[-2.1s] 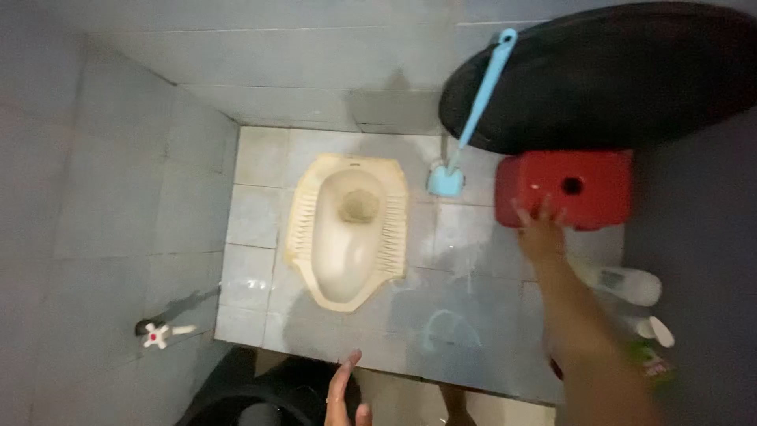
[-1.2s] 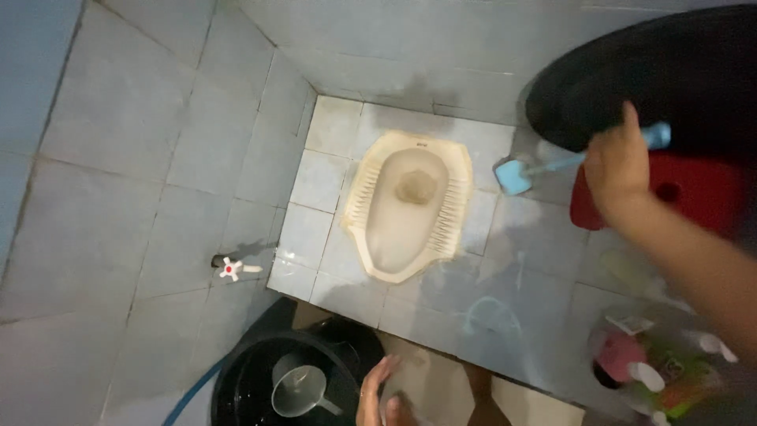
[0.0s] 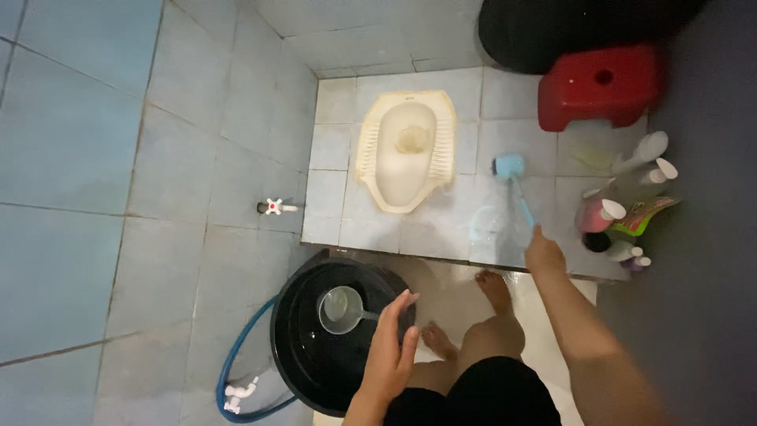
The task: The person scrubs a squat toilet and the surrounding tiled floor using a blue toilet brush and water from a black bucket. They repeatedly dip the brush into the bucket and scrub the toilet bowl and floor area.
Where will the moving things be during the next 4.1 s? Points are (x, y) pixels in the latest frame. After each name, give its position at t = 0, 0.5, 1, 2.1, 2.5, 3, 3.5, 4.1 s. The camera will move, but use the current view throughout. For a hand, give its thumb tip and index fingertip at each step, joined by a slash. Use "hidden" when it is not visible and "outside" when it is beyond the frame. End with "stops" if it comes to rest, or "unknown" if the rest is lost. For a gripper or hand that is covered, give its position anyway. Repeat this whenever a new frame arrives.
blue toilet brush: (520, 199) (525, 220) (544, 265) (529, 223) (546, 190) (547, 224) (543, 181) (557, 214)
left hand: (413, 327)/(408, 294) (425, 306)/(421, 276) (432, 294)/(428, 267) (422, 275)/(419, 251) (430, 276)/(425, 249) (427, 279)/(421, 251) (430, 280)/(422, 252) (439, 286)/(433, 257)
right hand: (536, 249)/(536, 227) (543, 273)/(543, 245) (571, 324)/(573, 299) (546, 276)/(550, 249) (556, 232)/(560, 210) (569, 261)/(562, 237) (547, 223)/(554, 200) (559, 252)/(566, 231)

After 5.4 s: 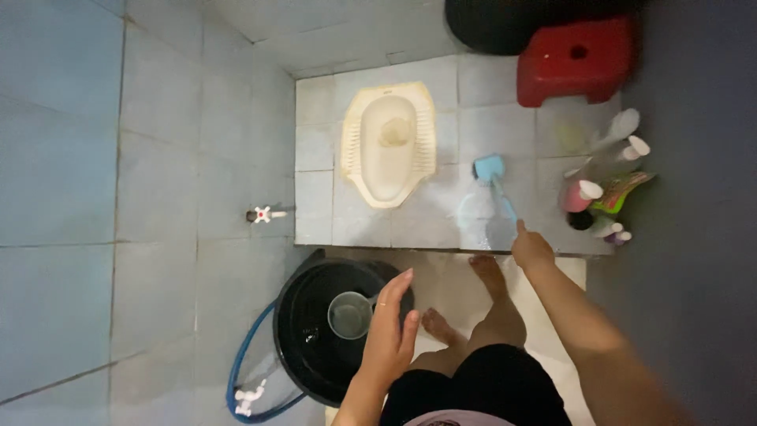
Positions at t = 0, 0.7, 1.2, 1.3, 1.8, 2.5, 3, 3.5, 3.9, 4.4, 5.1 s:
blue toilet brush: (504, 199) (476, 209) (472, 203) (472, 200) (489, 194) (487, 170) (477, 186) (474, 182) (447, 117) (447, 115) (440, 143)
left hand: (414, 310)/(412, 275) (371, 333)/(369, 300) (355, 331)/(352, 298) (354, 333)/(350, 302) (358, 323)/(356, 291) (390, 289)/(378, 261) (399, 275)/(385, 253) (392, 277)/(377, 255) (391, 281)/(377, 261) (384, 278)/(371, 258) (385, 265)/(372, 248)
right hand: (521, 242)/(519, 220) (498, 260)/(495, 235) (496, 248)/(491, 220) (492, 240)/(490, 219) (516, 240)/(511, 214) (515, 203)/(511, 187) (528, 214)/(513, 197) (524, 214)/(508, 196) (481, 144)/(468, 122) (490, 133)/(483, 125) (487, 150)/(473, 142)

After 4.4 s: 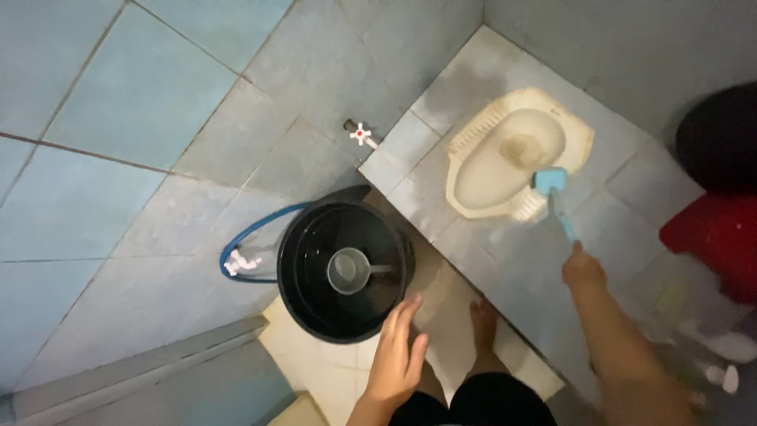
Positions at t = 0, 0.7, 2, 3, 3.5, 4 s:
blue toilet brush: (561, 213) (530, 225) (444, 239) (539, 311) (506, 239) (477, 222)
left hand: (421, 333)/(420, 299) (432, 325)/(428, 290) (403, 342)/(404, 308) (426, 318)/(426, 288) (468, 304)/(473, 295) (436, 263)/(442, 254)
right hand: (577, 264)/(577, 250) (561, 272)/(555, 252) (478, 282)/(466, 254) (567, 358)/(571, 356) (505, 276)/(507, 261) (466, 274)/(460, 268)

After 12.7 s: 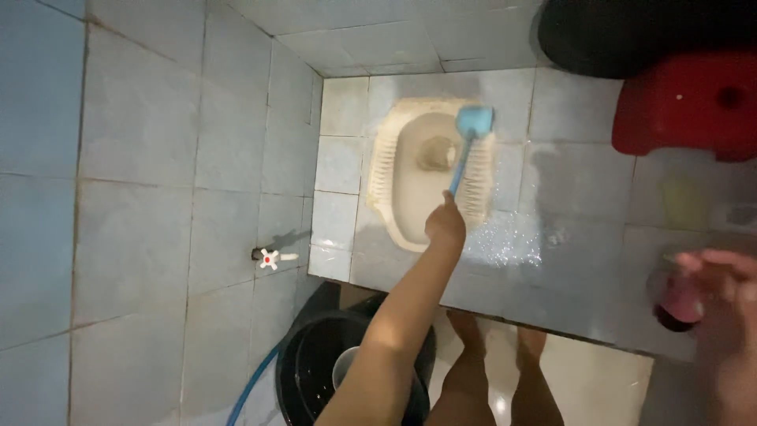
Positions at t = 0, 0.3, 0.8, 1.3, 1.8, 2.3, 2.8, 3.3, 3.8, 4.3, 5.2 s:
blue toilet brush: (462, 160) (470, 257) (525, 215) (546, 217) (560, 166) (596, 185) (609, 219) (594, 210) (559, 197) (528, 108) (408, 98)
left hand: (446, 224)/(442, 191) (443, 331)/(444, 296) (496, 308)/(496, 277) (462, 290)/(466, 263) (464, 282)/(472, 256) (478, 288)/(484, 259) (474, 297)/(481, 268) (477, 298)/(477, 267) (462, 292)/(458, 260) (431, 258)/(428, 229) (330, 217)/(330, 193)
right hand: (740, 283)/(703, 255) (573, 308)/(562, 319) (544, 271)/(547, 254) (571, 293)/(572, 262) (581, 234)/(579, 203) (615, 256)/(612, 222) (631, 299)/(629, 265) (624, 288)/(617, 252) (595, 240)/(597, 263) (566, 159)/(556, 136) (443, 105)/(472, 134)

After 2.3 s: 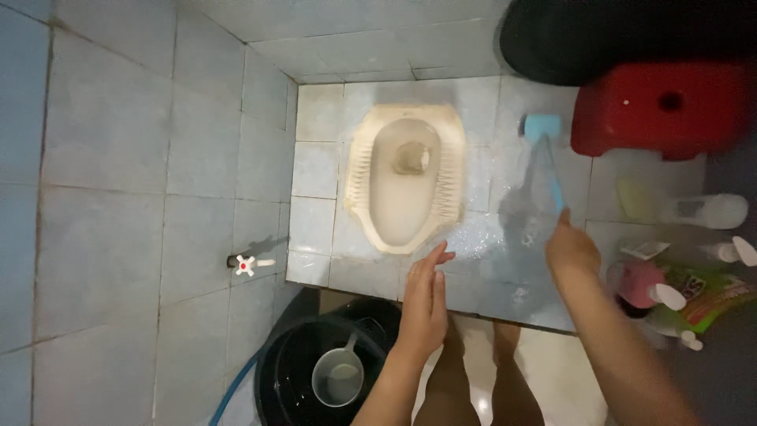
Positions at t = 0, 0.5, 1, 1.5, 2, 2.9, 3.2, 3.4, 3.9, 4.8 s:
blue toilet brush: (552, 173) (565, 205) (551, 197) (520, 185) (488, 100) (372, 90) (520, 89) (429, 82) (423, 93) (347, 142)
left hand: (438, 275)/(445, 246) (435, 284)/(442, 256) (439, 285)/(438, 254) (423, 279)/(418, 247) (392, 247)/(390, 219) (289, 210)/(289, 185) (302, 213)/(305, 189) (299, 214)/(301, 191) (290, 224)/(289, 200) (272, 253)/(270, 230)
right hand: (570, 240)/(568, 207) (586, 280)/(585, 248) (580, 270)/(573, 237) (554, 225)/(557, 248) (525, 149)/(515, 126) (406, 97)/(436, 126) (571, 115)/(575, 93) (464, 80)/(508, 112) (458, 106)/(481, 123) (392, 173)/(382, 154)

